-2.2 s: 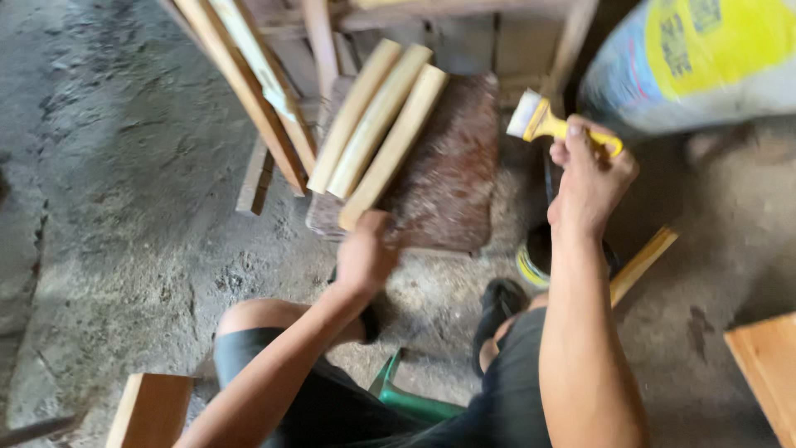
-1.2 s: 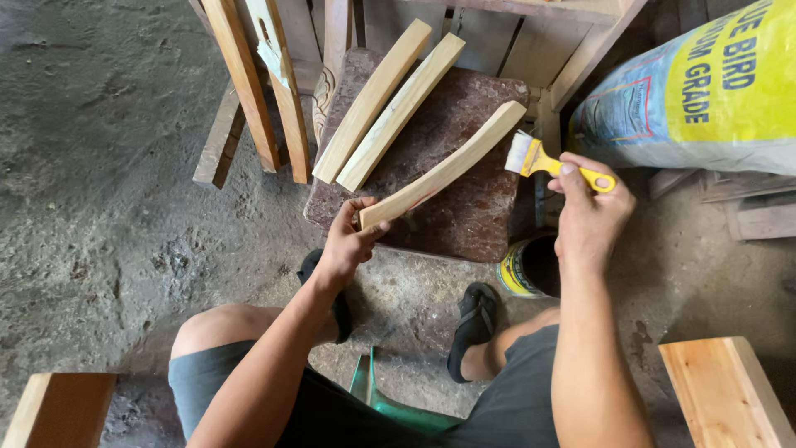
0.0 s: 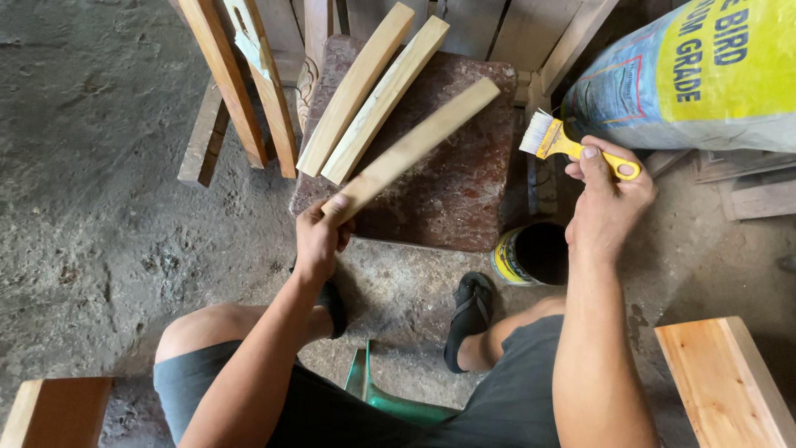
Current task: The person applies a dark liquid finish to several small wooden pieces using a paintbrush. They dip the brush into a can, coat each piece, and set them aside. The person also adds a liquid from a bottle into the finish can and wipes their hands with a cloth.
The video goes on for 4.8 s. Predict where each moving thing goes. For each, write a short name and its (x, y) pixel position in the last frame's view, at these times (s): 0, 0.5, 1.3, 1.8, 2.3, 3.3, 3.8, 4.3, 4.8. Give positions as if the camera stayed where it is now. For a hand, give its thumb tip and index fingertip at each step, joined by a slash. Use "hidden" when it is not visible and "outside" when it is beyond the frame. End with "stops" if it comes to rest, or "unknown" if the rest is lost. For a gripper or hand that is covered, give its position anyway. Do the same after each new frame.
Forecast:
yellow-handled paintbrush: (572, 148) (575, 148) (505, 137) (499, 140) (509, 132) (428, 177) (447, 157) (464, 143) (497, 148)
curved wooden piece: (413, 148) (423, 156) (422, 153) (412, 155) (415, 154) (388, 165) (393, 158) (399, 151) (400, 160)
left hand: (344, 199)/(349, 210) (345, 204)/(340, 198) (342, 205)/(349, 227) (341, 207)/(349, 228) (341, 206)/(349, 229) (330, 201)/(337, 223) (327, 198)/(336, 218) (327, 197)/(334, 216) (326, 196)/(333, 212)
right hand: (590, 149)/(591, 140) (591, 148)/(592, 139) (509, 134)/(508, 126) (511, 136)/(506, 131) (518, 129)/(513, 127) (445, 182)/(437, 184) (460, 163)/(453, 171) (484, 152)/(475, 151) (499, 165)/(489, 168)

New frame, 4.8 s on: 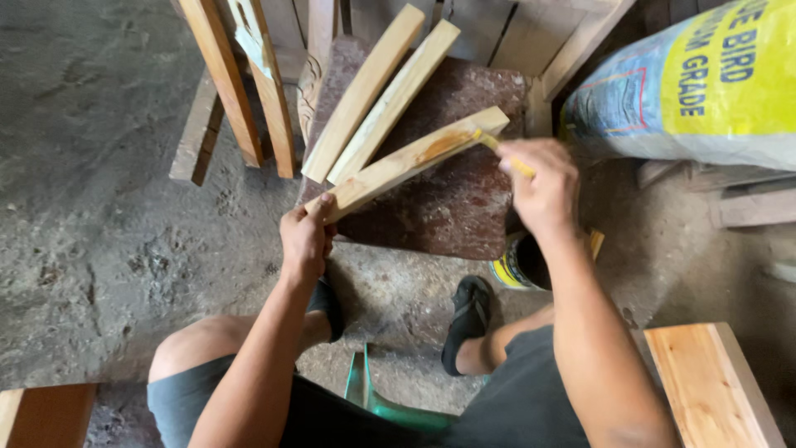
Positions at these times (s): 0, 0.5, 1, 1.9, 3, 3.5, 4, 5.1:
yellow-handled paintbrush: (501, 149) (489, 152) (613, 134) (749, 234) (519, 134) (600, 167) (588, 259) hidden
curved wooden piece: (408, 162) (410, 161) (457, 179) (609, 282) (628, 300) stops
curved wooden piece: (359, 91) (359, 91) (359, 91) (359, 91) (359, 79) (356, 106) (356, 142) (368, 121)
left hand: (325, 197)/(331, 212) (325, 195)/(334, 209) (385, 238)/(370, 218) (609, 300)/(592, 304) (333, 157)/(312, 149) (337, 175)/(338, 158) outside (304, 174)/(287, 151)
right hand: (503, 166)/(493, 169) (491, 157)/(484, 157) (617, 144)/(621, 133) (757, 229)/(755, 216) (522, 133)/(523, 123) (611, 167)/(611, 159) (597, 262)/(596, 256) (530, 233)/(532, 232)

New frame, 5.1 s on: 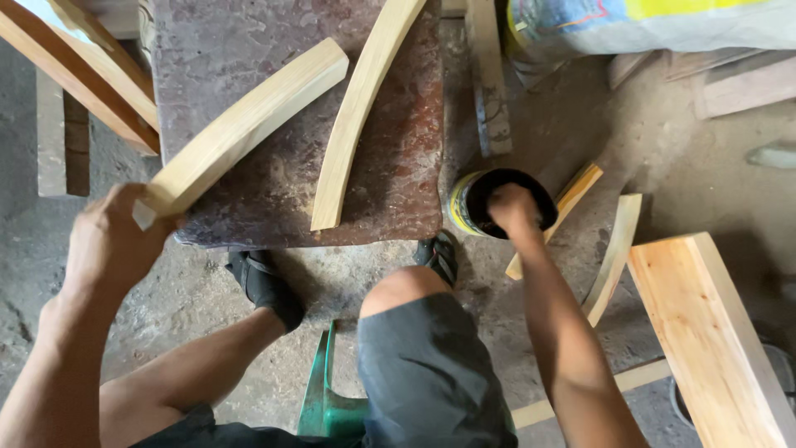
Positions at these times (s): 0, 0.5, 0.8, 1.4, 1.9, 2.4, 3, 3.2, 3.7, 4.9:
yellow-handled paintbrush: hidden (578, 233) (599, 196) (242, 182) (247, 175) (312, 109) (221, 171) (171, 246) (125, 267) (81, 301)
curved wooden piece: (243, 124) (226, 190) (131, 239) outside outside outside outside outside outside outside
left hand: (181, 215)/(146, 191) (222, 269)/(184, 238) (197, 287)/(184, 263) (133, 274)/(115, 233) (125, 276)/(112, 235) (129, 277)/(113, 236) (120, 276)/(110, 251) (124, 273)/(109, 250) (125, 271)/(95, 244) (112, 272)/(72, 240)
right hand: (497, 195)/(499, 193) (594, 233)/(591, 232) (613, 205)/(609, 196) (246, 200)/(239, 194) (263, 180)/(253, 176) (313, 116)/(301, 113) (223, 199)/(218, 205) (195, 248)/(187, 244) (152, 286)/(131, 285) (107, 315)/(79, 323)

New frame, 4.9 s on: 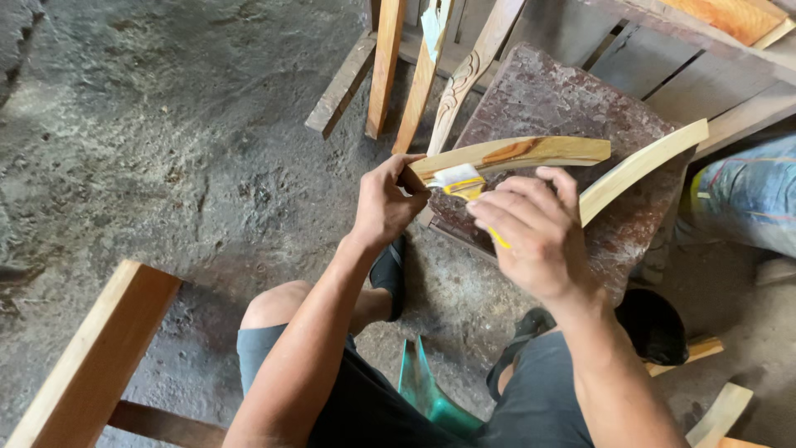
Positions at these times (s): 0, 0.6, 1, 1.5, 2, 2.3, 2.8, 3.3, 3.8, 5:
yellow-handled paintbrush: (473, 198) (507, 166) (503, 159) (500, 166) (572, 153) (452, 181) (532, 167) (549, 171) (614, 161) (613, 152)
curved wooden piece: (510, 153) (501, 149) (495, 149) (468, 158) (462, 155) (473, 151) (479, 149) (486, 166) (468, 168) (469, 162)
left hand: (426, 190)/(424, 158) (427, 186)/(417, 172) (422, 185)/(413, 171) (395, 175)/(389, 171) (391, 177)/(387, 172) (401, 178)/(393, 166) (401, 186)/(400, 156) (404, 189)/(405, 182) (395, 198)/(388, 172) (397, 201)/(393, 185)
right hand: (473, 214)/(465, 209) (507, 173)/(506, 158) (511, 163)/(513, 153) (515, 171)/(509, 168) (566, 164)/(558, 156) (459, 198)/(457, 196) (540, 181)/(531, 175) (556, 175)/(546, 174) (613, 168)/(615, 158) (601, 160)/(601, 147)

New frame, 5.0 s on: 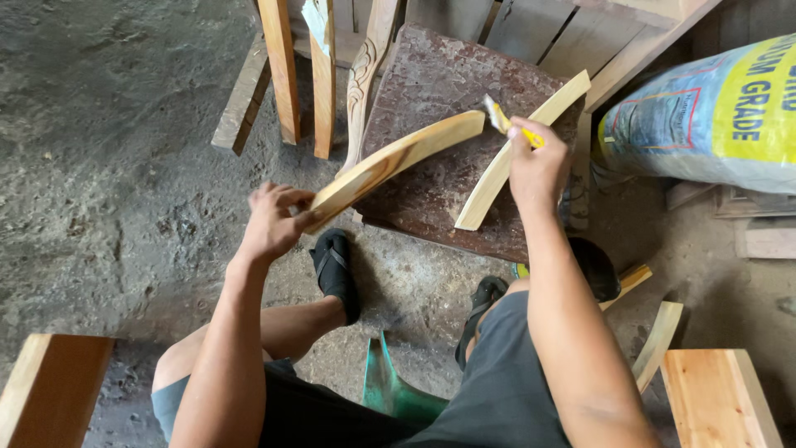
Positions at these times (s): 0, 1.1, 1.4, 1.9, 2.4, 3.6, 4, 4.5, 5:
yellow-handled paintbrush: (512, 127) outside outside (582, 259) hidden (537, 165) (502, 154) (483, 161) (509, 146)
curved wooden piece: (391, 159) (690, 312) (662, 310) (637, 299) stops
curved wooden piece: (514, 149) (514, 149) (514, 149) (514, 149) (503, 132) (470, 150) (466, 142) stops
left hand: (320, 213)/(315, 198) (679, 331)/(672, 341) (671, 376)/(656, 369) (482, 211)/(447, 166) (464, 202)/(447, 200) (397, 199)/(388, 179) (394, 186)/(379, 155) (389, 191)/(387, 163) (387, 190)/(384, 164)
right hand: (503, 136)/(501, 124) outside outside (587, 263)/(587, 257) (548, 249)/(550, 250) (542, 173)/(545, 157) (501, 169)/(499, 154) (482, 177)/(476, 171) (521, 157)/(514, 153)

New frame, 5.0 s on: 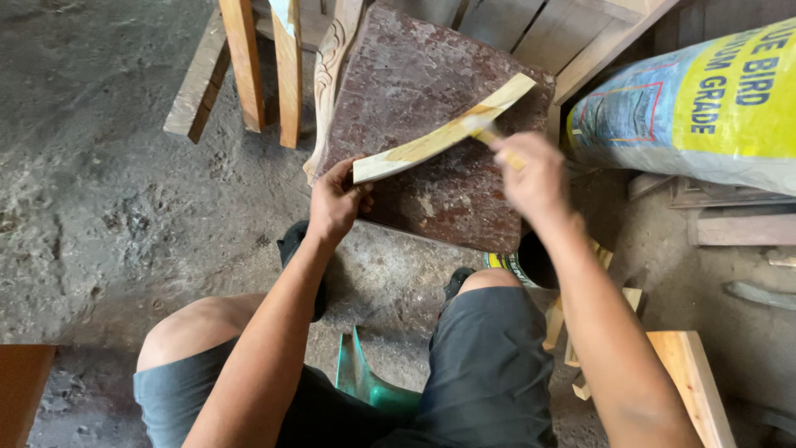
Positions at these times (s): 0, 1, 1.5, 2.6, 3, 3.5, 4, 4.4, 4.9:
yellow-handled paintbrush: (493, 141) (584, 173) (606, 152) (550, 142) (505, 149) (404, 181) (504, 137) (449, 160) (485, 153)
curved wooden piece: (448, 136) (461, 163) (435, 158) (405, 158) (398, 153) (403, 160) (400, 158) (401, 151) (385, 158)
left hand: (370, 187)/(366, 160) (424, 123)/(448, 93) (409, 60)/(426, 48) (314, 200)/(302, 177) (319, 194)/(302, 171) (319, 184)/(311, 196) (319, 186)/(307, 188) (303, 172)/(302, 167) (316, 182)/(304, 161)
right hand: (504, 152)/(498, 148) (594, 170)/(590, 165) (612, 149)/(609, 145) (538, 138)/(538, 133) (507, 155)/(500, 149) (418, 190)/(413, 187) (496, 149)/(485, 153) (437, 174)/(433, 163) (486, 144)/(483, 138)

